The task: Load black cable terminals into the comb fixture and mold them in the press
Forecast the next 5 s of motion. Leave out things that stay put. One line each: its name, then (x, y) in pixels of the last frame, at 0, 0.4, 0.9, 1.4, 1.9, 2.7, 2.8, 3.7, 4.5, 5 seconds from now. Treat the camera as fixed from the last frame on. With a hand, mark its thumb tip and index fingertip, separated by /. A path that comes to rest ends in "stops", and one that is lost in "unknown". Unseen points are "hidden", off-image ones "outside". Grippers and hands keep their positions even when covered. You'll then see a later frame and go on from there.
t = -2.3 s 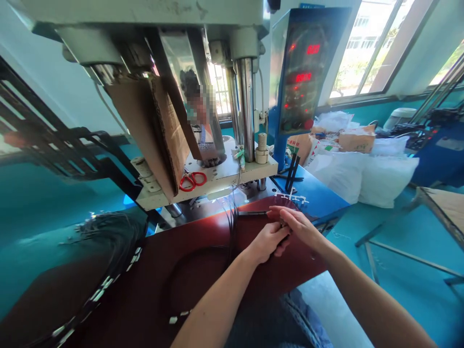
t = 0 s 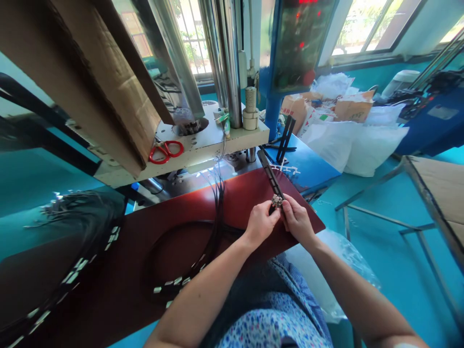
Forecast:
dark metal comb fixture: (274, 186) (280, 185) (277, 185) (279, 183) (280, 185) (275, 186) (277, 184) (271, 189) (269, 190) (265, 192)
left hand: (280, 208)/(279, 214) (275, 198)/(271, 197) (279, 202)/(278, 209) (270, 189)/(266, 191) (278, 196)/(274, 207) (278, 194)/(275, 200) (272, 189)/(271, 190) (274, 192)/(271, 199) (268, 187)/(263, 193) (261, 182)/(260, 189)

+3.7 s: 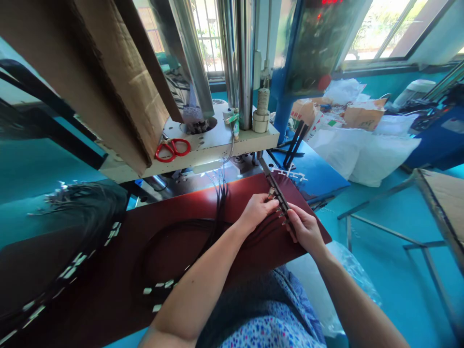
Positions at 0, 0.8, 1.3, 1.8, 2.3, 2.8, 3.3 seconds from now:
black cable bundle with metal terminals: (196, 222) (195, 222) (193, 222) (192, 219) (190, 218) (189, 216) (184, 217)
dark metal comb fixture: (280, 198) (278, 199) (274, 201) (275, 201) (270, 200) (271, 201) (264, 204)
left hand: (281, 200)/(277, 207) (275, 194)/(268, 200) (268, 189)/(265, 196) (266, 189)/(263, 195) (263, 186)/(262, 193) (260, 186)/(255, 195) (256, 190)/(253, 193)
right hand: (288, 210)/(281, 203) (290, 211)/(283, 201) (286, 212)/(279, 202) (288, 211)/(283, 201) (285, 212)/(280, 202) (286, 212)/(280, 202) (276, 213)/(273, 205)

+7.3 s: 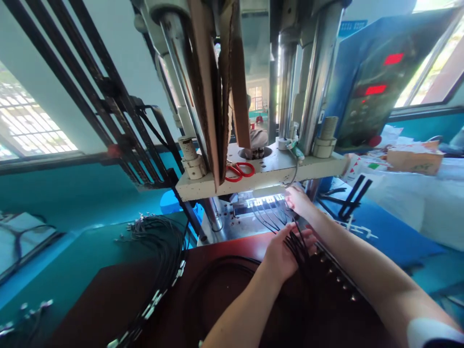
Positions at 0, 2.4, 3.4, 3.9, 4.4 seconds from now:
black cable bundle with metal terminals: (236, 261) (238, 285) (242, 238) (240, 242) (240, 242)
dark metal comb fixture: (337, 274) (328, 263) hidden hidden hidden
black cable bundle with white labels: (299, 253) outside hidden hidden hidden
dark metal comb fixture: (265, 201) hidden (314, 231) stops
left hand: (291, 225)/(300, 226) (270, 316)/(263, 274) (267, 218)/(262, 221) (265, 214)/(260, 218) (261, 208)/(262, 212)
right hand: (283, 184)/(282, 189) (361, 282)/(357, 277) unknown

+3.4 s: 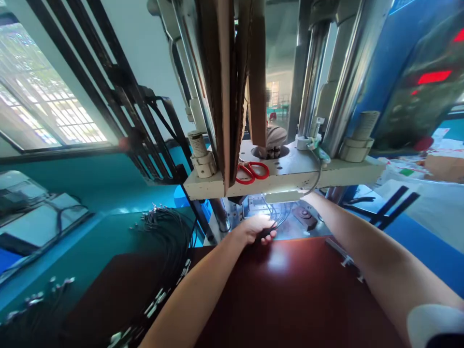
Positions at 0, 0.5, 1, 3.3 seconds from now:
left hand: (280, 225)/(274, 229) (277, 221)/(271, 224) (272, 213)/(274, 217) unknown

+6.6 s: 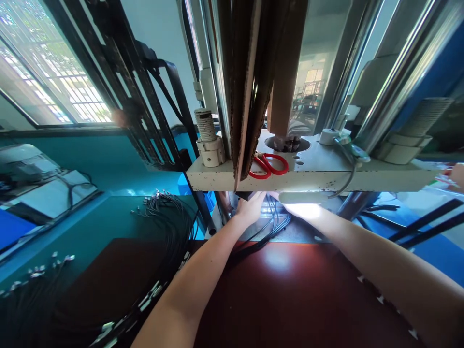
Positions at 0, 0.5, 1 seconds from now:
left hand: (256, 205)/(268, 192) (263, 199)/(268, 194) (251, 201)/(256, 194)

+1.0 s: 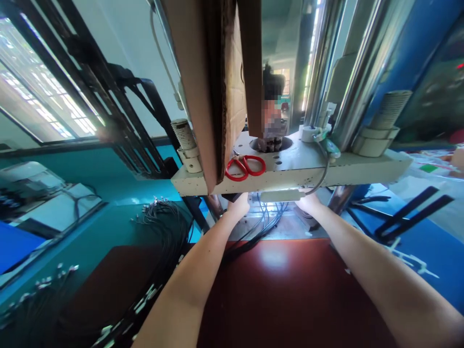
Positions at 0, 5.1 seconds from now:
right hand: (296, 195)/(291, 195) outside

